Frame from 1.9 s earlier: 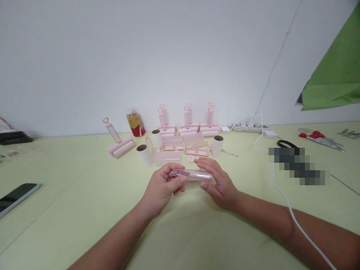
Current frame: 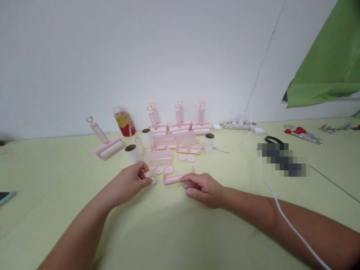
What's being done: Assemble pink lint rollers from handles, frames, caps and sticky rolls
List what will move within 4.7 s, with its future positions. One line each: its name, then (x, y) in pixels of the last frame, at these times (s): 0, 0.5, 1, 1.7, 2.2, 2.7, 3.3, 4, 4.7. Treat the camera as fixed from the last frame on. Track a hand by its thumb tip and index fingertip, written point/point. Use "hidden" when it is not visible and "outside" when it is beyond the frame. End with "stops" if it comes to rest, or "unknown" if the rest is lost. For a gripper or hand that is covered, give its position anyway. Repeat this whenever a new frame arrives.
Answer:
clear handle tube: (187, 184) (187, 185) (185, 186) (187, 184) (185, 186) (188, 189) (188, 190) (188, 195) (183, 193)
pink heart-loop handle cap: (149, 176) (172, 177) (177, 182) (167, 180) (173, 188) (175, 187) (174, 189) (177, 193) (172, 194)
left hand: (154, 179)/(148, 176) (176, 182)/(175, 170) (180, 187)/(183, 177) (172, 186)/(171, 175) (175, 190)/(176, 187) (175, 186)/(178, 188) (182, 191)/(179, 191) (185, 197)/(181, 199) (173, 182)/(169, 185)
right hand: (187, 194)/(180, 184) (186, 195)/(177, 183) (186, 196)/(178, 184) (187, 193)/(179, 180) (187, 196)/(181, 183) (186, 196)/(178, 185) (186, 196)/(184, 188) (186, 202)/(188, 199) (186, 196)/(183, 194)

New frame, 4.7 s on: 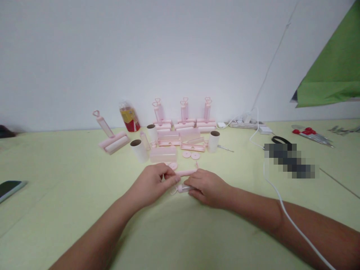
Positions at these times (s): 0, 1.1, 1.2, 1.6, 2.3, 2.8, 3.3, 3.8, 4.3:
white sticky roll: (139, 150) (186, 168) (184, 170) (191, 162) (191, 162) (188, 167) stops
round pink end cap: (164, 166) (164, 166) (164, 166) (164, 166) (159, 163) (166, 162) (167, 158) (166, 161) (172, 164)
left hand: (179, 178)/(174, 181) (179, 172)/(177, 168) (181, 175)/(177, 162) (164, 160)/(164, 154) (161, 165)/(158, 168) (166, 164)/(166, 169) (167, 164)/(166, 148) (168, 163)/(157, 172) (174, 174)/(165, 177)
right hand: (191, 192)/(188, 190) (192, 179)/(193, 159) (193, 178)/(192, 164) (193, 177)/(193, 160) (193, 176)/(194, 159) (193, 180)/(191, 163) stops

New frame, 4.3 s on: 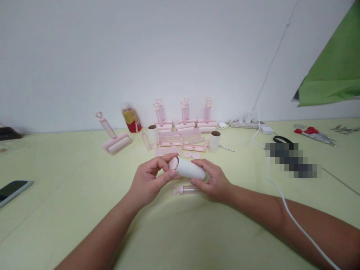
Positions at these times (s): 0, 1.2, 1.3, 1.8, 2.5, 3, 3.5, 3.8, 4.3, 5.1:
white sticky roll: (189, 169) (199, 172) (200, 170) (199, 169) (199, 164) (199, 161) (199, 159) (198, 160) (195, 161) (190, 165)
pink roller frame: (180, 174) (180, 174) (180, 174) (183, 175) (180, 173) (184, 178) (189, 180) stops
round pink end cap: (173, 164) (191, 165) (193, 163) (203, 165) (211, 154) hidden hidden hidden hidden hidden
left hand: (175, 173)/(166, 176) (186, 189)/(192, 164) (179, 177)/(183, 157) (182, 176)/(176, 171) (170, 175)/(170, 168) (176, 177)/(173, 173) (171, 170)/(173, 166) (175, 171)/(177, 169) (174, 169)/(168, 171) (179, 171)/(165, 169)
right hand: (193, 182)/(191, 164) (196, 182)/(197, 156) (197, 180)/(198, 157) (199, 177)/(203, 162) (204, 159)/(209, 153) (205, 159)/(210, 150) (205, 155)/(208, 152) (204, 155)/(206, 153) (201, 160)/(206, 155) (197, 171)/(204, 160)

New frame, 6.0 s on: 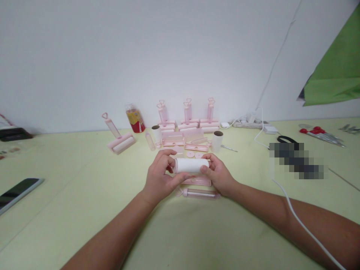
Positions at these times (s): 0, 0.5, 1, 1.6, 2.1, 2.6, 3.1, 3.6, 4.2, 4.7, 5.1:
white sticky roll: (192, 165) (197, 162) (203, 184) (176, 166) (189, 172) (192, 171) (187, 169) (184, 171) (185, 171) stops
pink roller frame: (196, 181) (196, 181) (196, 181) (196, 177) (207, 152) (202, 156) (198, 162) (196, 166) (198, 168) (199, 169) (196, 170)
round pink end cap: (175, 165) (183, 165) (181, 172) (177, 183) hidden hidden hidden hidden hidden hidden hidden
left hand: (188, 174)/(174, 170) (183, 173)/(183, 172) (200, 215)/(202, 167) (175, 187)/(169, 155) (187, 193)/(185, 167) (189, 191)/(191, 173) (188, 189)/(183, 163) (186, 192)/(183, 163) (190, 193)/(183, 167) (192, 193)/(184, 165) (195, 214)/(184, 157)
right hand: (201, 168)/(203, 161) (208, 157)/(206, 155) (208, 169)/(201, 155) (200, 179)/(199, 179) (205, 156)/(203, 161) (206, 162)/(199, 169) (198, 178)/(191, 168) (195, 182)/(189, 162) (198, 185)/(191, 160) (197, 183)/(193, 161) (198, 182)/(189, 164)

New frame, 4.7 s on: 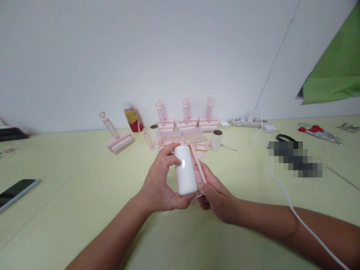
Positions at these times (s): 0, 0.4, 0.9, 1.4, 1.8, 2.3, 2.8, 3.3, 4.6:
clear handle tube: (201, 196) (201, 196) (201, 196) (201, 196) (201, 196) (189, 192) (191, 180) (192, 179) (188, 182)
white sticky roll: (185, 170) (185, 172) (191, 159) (202, 155) (204, 164) (219, 173) (218, 178) (216, 179) (211, 181)
pink roller frame: (199, 169) (195, 169) (200, 155) (202, 148) (199, 158) (210, 167) (209, 176) (206, 176) (201, 180)
left hand: (191, 192)/(183, 165) (194, 213)/(183, 157) (194, 188)/(184, 148) (185, 179)/(186, 156) (193, 186)/(194, 176) (186, 200)/(186, 194) (186, 186)/(187, 179) (187, 184)/(188, 181) (188, 186)/(184, 189)
right hand: (197, 183)/(192, 160) (197, 181)/(188, 163) (198, 169)/(198, 153) (210, 152)/(212, 147) (209, 153)/(209, 147) (209, 154)/(205, 155) (207, 161)/(200, 155) (204, 161)/(199, 155) (198, 168)/(199, 159)

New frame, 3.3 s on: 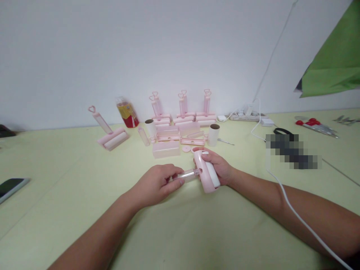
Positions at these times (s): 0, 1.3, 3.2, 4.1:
clear handle tube: (187, 175) (183, 178) (164, 161) (173, 167)
white sticky roll: (213, 174) (207, 176) (186, 151) (193, 162)
pink roller frame: (202, 172) (197, 176) (175, 158) (184, 166)
translucent pink roller cover: (166, 149) (166, 149) hidden (206, 159)
left hand: (183, 180)/(184, 177) (183, 182)/(180, 185) (163, 170)/(165, 164) (170, 174)/(172, 170)
right hand: (201, 157)/(195, 151) (194, 163)/(196, 154) unknown

